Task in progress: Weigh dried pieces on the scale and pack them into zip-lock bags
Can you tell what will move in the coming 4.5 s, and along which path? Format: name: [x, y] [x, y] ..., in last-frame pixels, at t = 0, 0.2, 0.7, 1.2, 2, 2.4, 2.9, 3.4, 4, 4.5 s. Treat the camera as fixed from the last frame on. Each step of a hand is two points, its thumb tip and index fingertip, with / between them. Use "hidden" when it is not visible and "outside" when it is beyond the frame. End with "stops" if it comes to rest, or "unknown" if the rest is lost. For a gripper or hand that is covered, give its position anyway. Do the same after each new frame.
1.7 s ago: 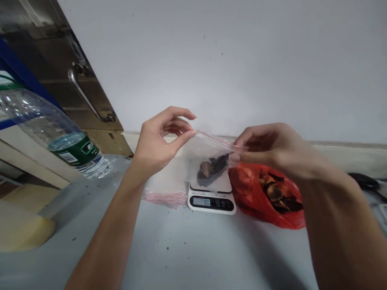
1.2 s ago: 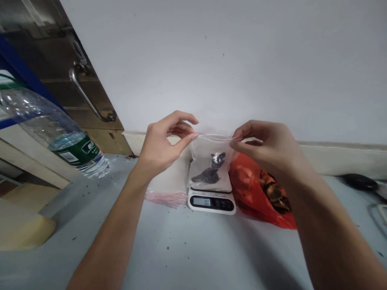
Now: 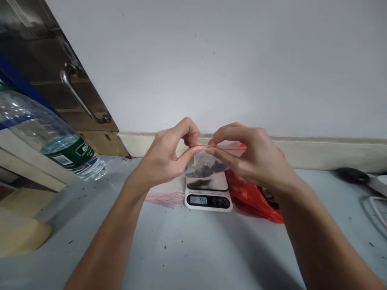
clear zip-lock bag with dried pieces: [206, 162] [207, 165] [211, 159] [225, 160] [317, 190] [330, 204] stops
handful of dried brown peels: hidden hidden hidden hidden hidden hidden hidden [261, 178] [261, 157] [204, 173]
left hand: [199, 147]/[190, 148] [191, 144]/[177, 145] [190, 144]/[175, 145] [222, 139]/[229, 145] [264, 200]/[266, 197] [258, 203]/[256, 209] [251, 203]/[249, 209] [252, 199]/[253, 202] [194, 172]/[192, 165] [175, 178]/[176, 167]
right hand: [209, 148]/[207, 152] [217, 145]/[216, 147] [235, 144]/[235, 147] [226, 157]/[227, 167] [317, 201]/[303, 187] [262, 175]/[255, 175] [257, 191]/[253, 174] [267, 188]/[260, 186] [257, 163]/[252, 157] [206, 174]/[199, 171]

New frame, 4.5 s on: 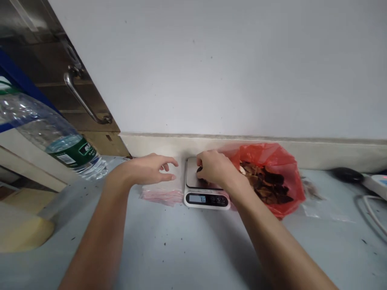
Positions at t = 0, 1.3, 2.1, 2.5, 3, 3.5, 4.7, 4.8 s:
left hand: [174, 176]/[175, 166] [185, 148]/[172, 139] [187, 175]/[187, 125] [187, 178]/[191, 131] [185, 179]/[190, 133] [182, 178]/[188, 134] stops
right hand: [204, 173]/[198, 170] [186, 162]/[188, 171] [214, 161]/[212, 155] [218, 166]/[209, 163] [263, 145]/[251, 145] [224, 153]/[219, 156] [201, 159]/[197, 155] [203, 157]/[199, 154]

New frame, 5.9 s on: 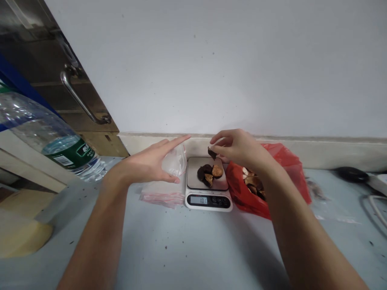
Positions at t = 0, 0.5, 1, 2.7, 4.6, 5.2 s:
clear zip-lock bag: [174, 163] [175, 164] [176, 165] [181, 170] hidden [180, 168]
handful of dried brown peels: [209, 174] [209, 174] [209, 174] [208, 170] [197, 167] [206, 174]
small dark dried peel piece: [212, 152] [234, 161] hidden hidden hidden hidden
left hand: [181, 180]/[188, 136] [180, 182]/[189, 137] [180, 182]/[190, 138] [187, 190]/[197, 147] unknown
right hand: [212, 150]/[208, 149] [238, 152]/[233, 147] [228, 160]/[218, 158] [215, 178]/[202, 171] [195, 164]/[194, 160] [208, 168]/[201, 172]

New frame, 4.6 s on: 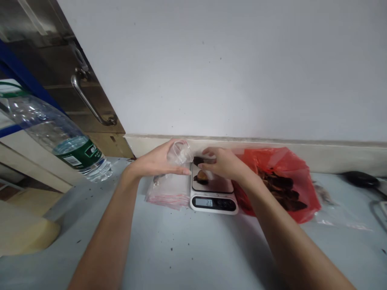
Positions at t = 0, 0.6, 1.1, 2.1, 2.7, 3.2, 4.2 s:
clear zip-lock bag: hidden [186, 170] [188, 171] [193, 173] [196, 175] [224, 206] [236, 195]
handful of dried brown peels: [203, 168] [211, 176] [214, 175] [217, 176] [192, 205] [250, 264] [269, 236]
right hand: [200, 166]/[199, 162] [213, 170]/[206, 174] [209, 169]/[205, 160] [206, 173]/[199, 164] [207, 153]/[202, 161] [228, 178]/[243, 180] [248, 176]/[249, 173]

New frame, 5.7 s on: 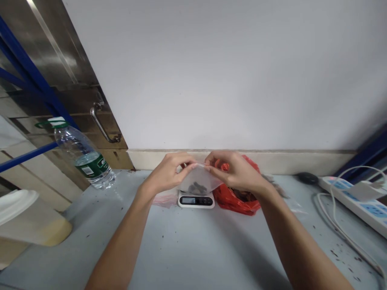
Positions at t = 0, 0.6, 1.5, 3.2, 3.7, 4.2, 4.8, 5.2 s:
clear zip-lock bag: [198, 180] [197, 176] [224, 178] [280, 195] stops
handful of dried brown peels: [197, 188] [193, 185] [213, 190] hidden hidden hidden hidden hidden
handful of dried brown peels: hidden hidden hidden [229, 175] [231, 180] [211, 176] [188, 171] [185, 176]
left hand: [197, 164]/[196, 172] [190, 160]/[186, 170] [227, 157]/[234, 159] [215, 186]/[219, 189] [216, 186]/[220, 191] [212, 183]/[215, 189] [171, 188]/[176, 176] [172, 189]/[179, 179]
right hand: [204, 168]/[207, 172] [207, 164]/[208, 169] [230, 173]/[221, 175] [228, 193]/[225, 177] [236, 190]/[228, 186] unknown

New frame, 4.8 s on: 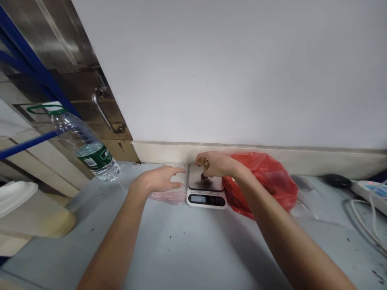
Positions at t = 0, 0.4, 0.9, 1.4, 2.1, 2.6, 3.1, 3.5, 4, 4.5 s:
clear zip-lock bag: hidden hidden [168, 183] [180, 167] [189, 160] [187, 199] [189, 224] [180, 201] [194, 168] [195, 168]
dark dried peel piece: hidden hidden hidden hidden hidden hidden [211, 167] [232, 158] hidden hidden
left hand: [179, 184]/[184, 172] [181, 186]/[187, 174] [161, 189]/[167, 192] [177, 158]/[175, 154] [192, 173]/[190, 139] [196, 170]/[189, 143] [200, 221]/[212, 201] [185, 183]/[185, 192] [208, 175]/[196, 171] [207, 183]/[201, 140]
right hand: [206, 177]/[195, 168] [205, 178]/[193, 172] [213, 164]/[208, 161] [185, 165]/[184, 173] [203, 164]/[202, 157] [203, 162]/[207, 160] [216, 171]/[205, 169] [234, 164]/[225, 164] [201, 161]/[208, 158] [199, 164]/[202, 158]

